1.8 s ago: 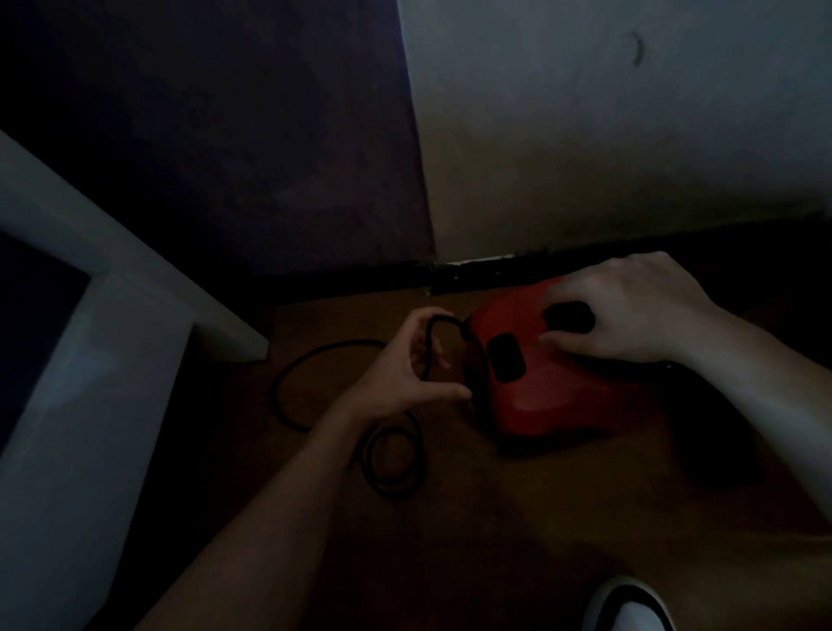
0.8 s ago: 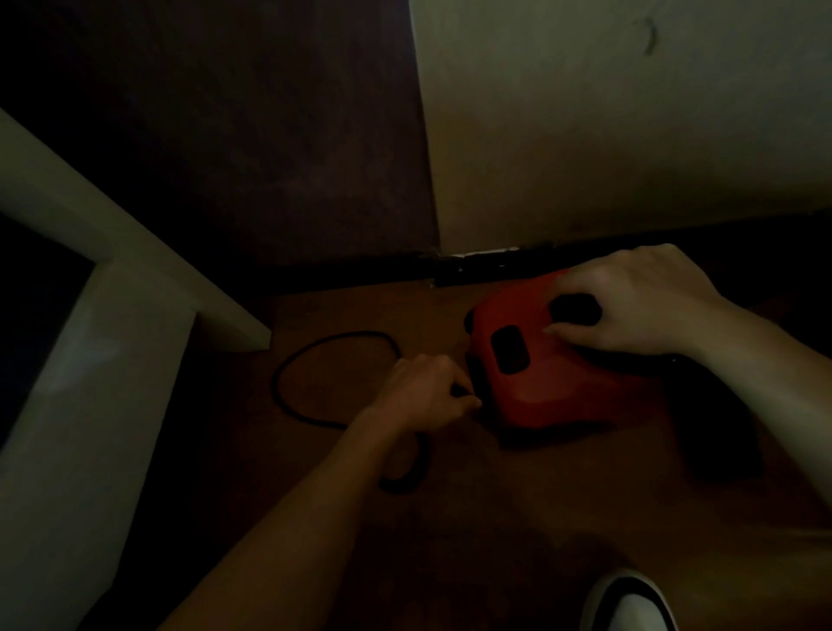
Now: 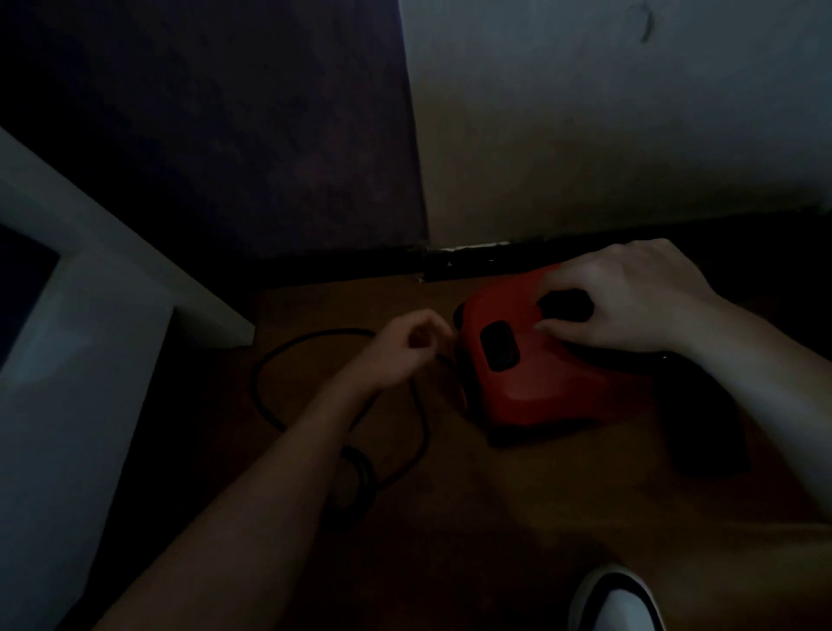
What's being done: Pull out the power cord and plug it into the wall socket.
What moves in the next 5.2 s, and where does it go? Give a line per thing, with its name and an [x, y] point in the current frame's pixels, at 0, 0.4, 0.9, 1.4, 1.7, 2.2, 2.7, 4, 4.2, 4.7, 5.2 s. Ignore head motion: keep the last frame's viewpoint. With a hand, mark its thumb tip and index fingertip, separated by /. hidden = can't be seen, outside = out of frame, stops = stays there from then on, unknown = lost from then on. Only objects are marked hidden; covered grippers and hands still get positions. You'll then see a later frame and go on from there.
black power cord with plug: [358, 455] [371, 481] [413, 440] [384, 476] [343, 455] [384, 443] [340, 468] [349, 457] [351, 451] [343, 447] [248, 265]
left hand: [435, 359]/[450, 341] [470, 401]/[461, 408] [433, 376]/[444, 376] [450, 400]/[453, 409] [470, 436]/[475, 454] [410, 333]/[424, 337] [407, 410]/[414, 399] [307, 444]/[294, 424] [338, 442]/[325, 418] [328, 369]/[322, 369] [220, 143]/[223, 168]
right hand: [526, 327]/[517, 294] [524, 328]/[518, 297] [526, 328]/[519, 296] [520, 328]/[520, 295] [518, 327]/[525, 296] [523, 327]/[538, 298] [464, 353]/[465, 321] [363, 429]/[351, 400] [367, 422]/[352, 393] [370, 372]/[358, 342] [248, 174]/[212, 146]

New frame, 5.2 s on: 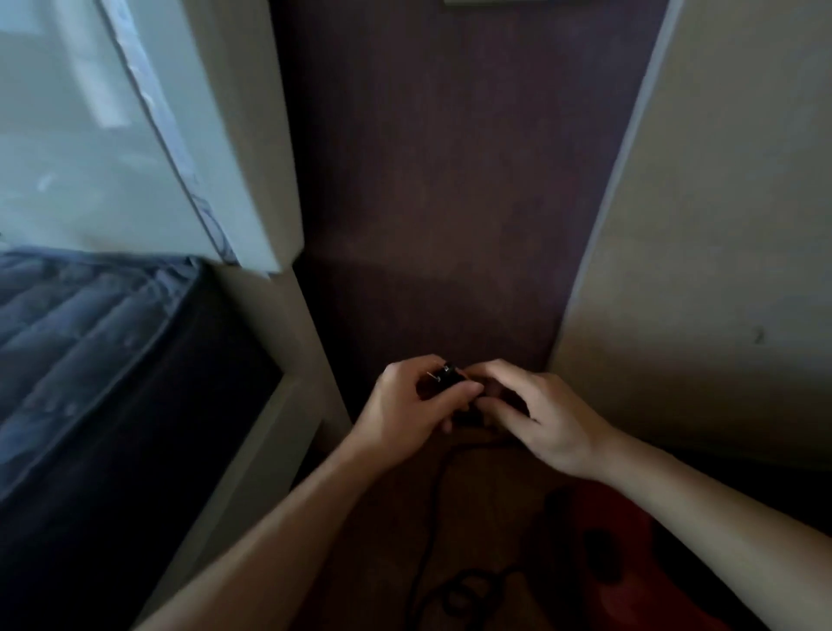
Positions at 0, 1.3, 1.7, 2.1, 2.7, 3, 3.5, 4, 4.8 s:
black power cord with plug: [449, 451] [549, 160] [564, 160] [566, 144] [563, 130] [557, 131] [536, 130] [503, 553] [503, 553]
left hand: [475, 385]/[465, 395] [451, 39]/outside [454, 27]/outside [455, 25]/outside [459, 20]/outside [458, 19]/outside [455, 21]/outside [436, 54]/outside unknown
right hand: [478, 401]/[459, 376] [526, 2]/outside outside outside outside outside outside outside unknown

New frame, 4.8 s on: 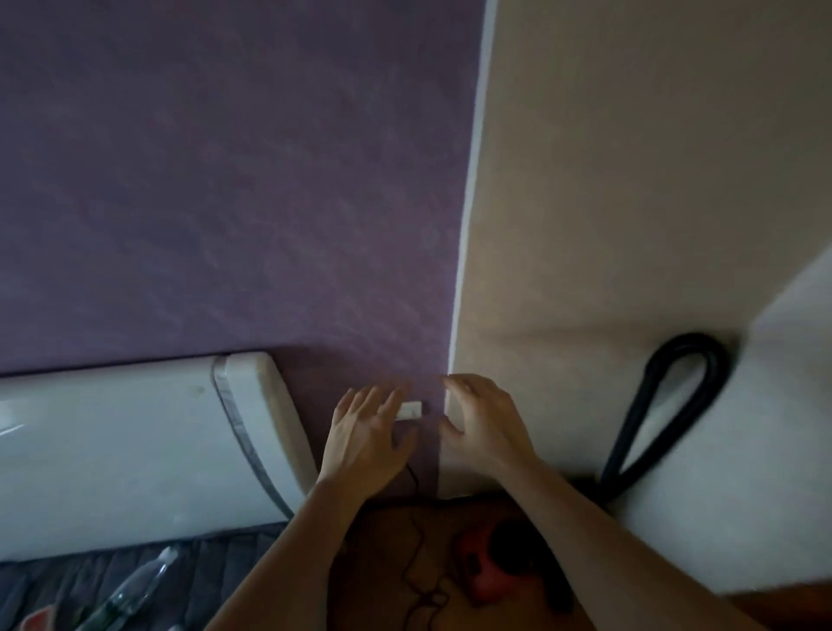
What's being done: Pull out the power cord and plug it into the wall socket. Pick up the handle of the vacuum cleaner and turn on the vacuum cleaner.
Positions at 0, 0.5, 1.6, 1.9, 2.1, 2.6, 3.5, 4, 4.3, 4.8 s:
black vacuum wand with hose and floor nozzle: [627, 436] [627, 436] [647, 421] [653, 434] [652, 449] [654, 506] outside outside outside outside
left hand: [415, 429]/[407, 388] [547, 442]/[550, 393] [649, 413]/[651, 370] [665, 413]/[653, 388] [671, 416]/[661, 391] [694, 484]/[683, 461] outside outside outside outside
right hand: [441, 420]/[446, 388] [597, 428]/[603, 391] [640, 391]/[642, 390] [647, 404]/[648, 402] [644, 426]/[641, 418] [631, 487]/[642, 485] outside outside outside outside

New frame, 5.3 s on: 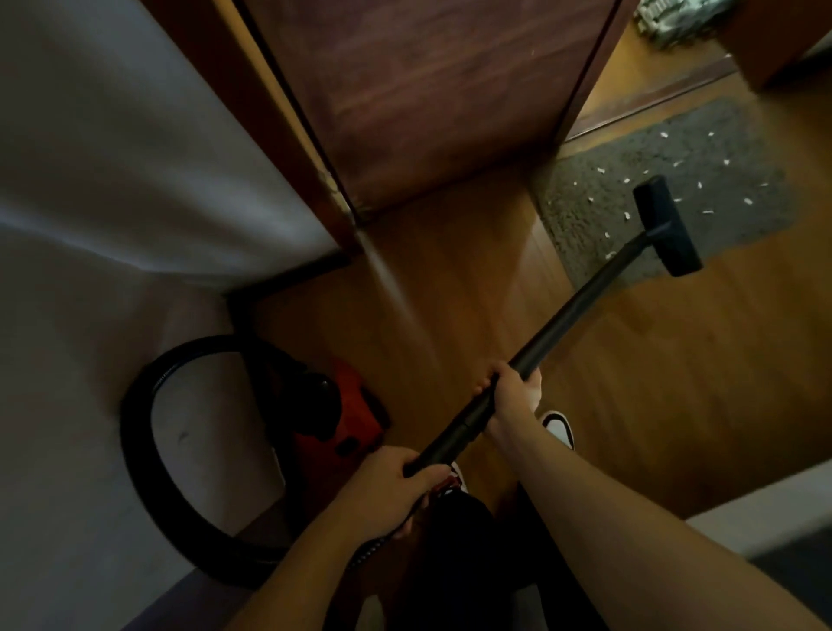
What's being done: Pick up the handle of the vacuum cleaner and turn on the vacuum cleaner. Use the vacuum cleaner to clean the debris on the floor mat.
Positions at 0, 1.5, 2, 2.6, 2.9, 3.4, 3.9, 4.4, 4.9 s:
black vacuum wand with hose and floor nozzle: [533, 354] [497, 396] [487, 410] [489, 411] [493, 410] [505, 389] [547, 360] [571, 342] [582, 332]
left hand: [447, 463]/[429, 495] [371, 455]/[380, 455] [374, 488]/[346, 459] [371, 482]/[346, 448] [377, 482]/[347, 449] [440, 434]/[429, 409] [512, 412]/[513, 412] [549, 417]/[548, 431] [575, 393]/[568, 406]
right hand: [489, 373]/[515, 359] [471, 429]/[490, 411] [460, 438]/[476, 424] [464, 440]/[481, 427] [470, 443]/[482, 430] [478, 431]/[487, 414] [509, 401]/[517, 394] [544, 368]/[565, 351] [555, 355]/[576, 337]

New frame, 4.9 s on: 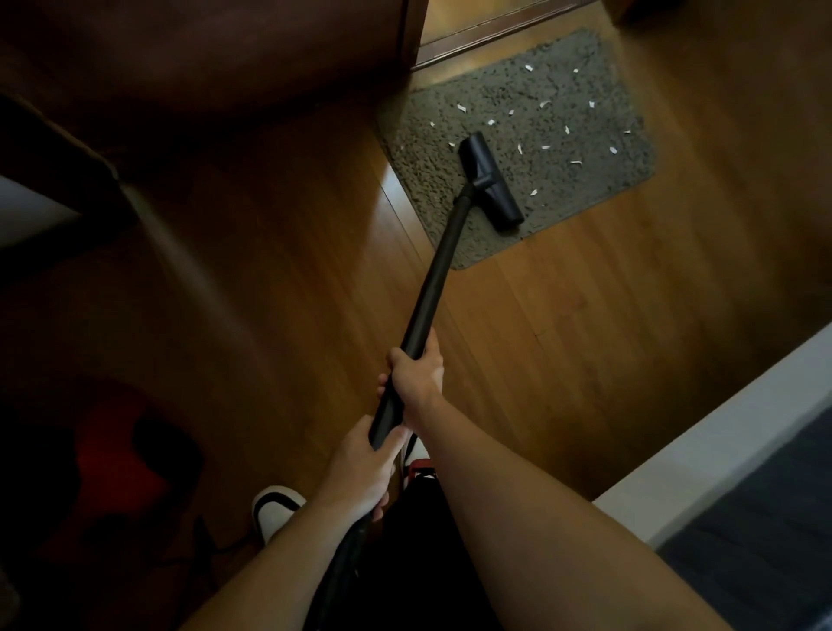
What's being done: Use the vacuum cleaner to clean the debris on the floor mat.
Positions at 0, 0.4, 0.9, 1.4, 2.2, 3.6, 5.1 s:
black vacuum wand with hose and floor nozzle: [421, 323] [366, 344] [344, 320] [385, 266] [381, 254] [406, 240] [405, 300]
left hand: [406, 421]/[399, 440] [334, 467]/[332, 483] [324, 442]/[324, 460] [384, 370]/[381, 384] [382, 351]/[379, 371] [401, 333]/[394, 353] [373, 403]/[366, 425]
right hand: [391, 357]/[423, 327] [336, 390]/[372, 357] [321, 368]/[354, 328] [363, 313]/[386, 282] [359, 298]/[382, 270] [383, 280]/[397, 255] [365, 342]/[401, 313]

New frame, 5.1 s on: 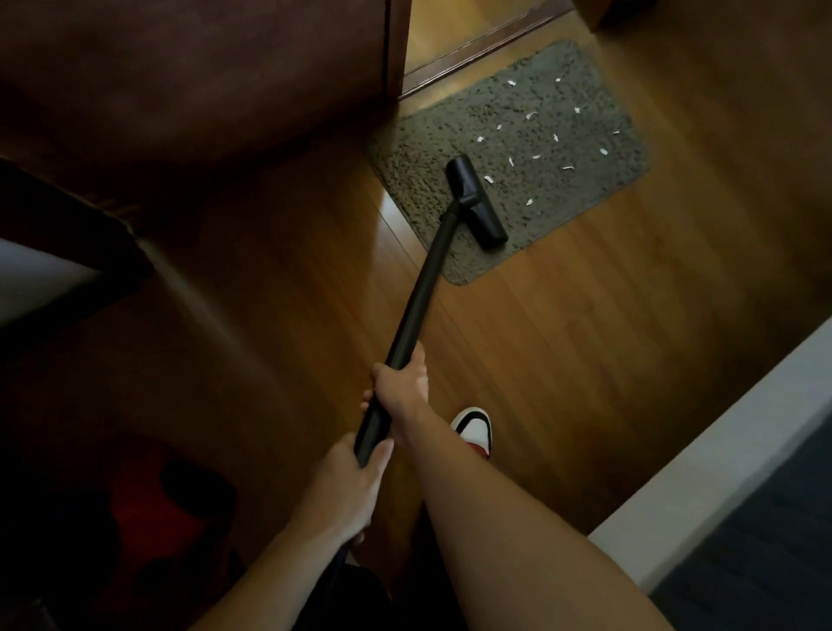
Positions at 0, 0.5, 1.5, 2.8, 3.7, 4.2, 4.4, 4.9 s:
black vacuum wand with hose and floor nozzle: [410, 328] [478, 255] [381, 296] [431, 213] [418, 230] [414, 259] [439, 246] [509, 211]
left hand: [388, 434]/[383, 455] [472, 345]/[465, 368] [342, 401]/[337, 424] [423, 303]/[406, 308] [395, 322]/[380, 326] [380, 352]/[366, 344] [410, 334]/[392, 334] [490, 288]/[473, 298]
right hand: [375, 372]/[407, 339] [446, 301]/[469, 273] [341, 346]/[387, 315] [402, 264]/[414, 252] [382, 285]/[398, 276] [376, 310]/[391, 302] [401, 294]/[412, 288] [473, 252]/[483, 248]

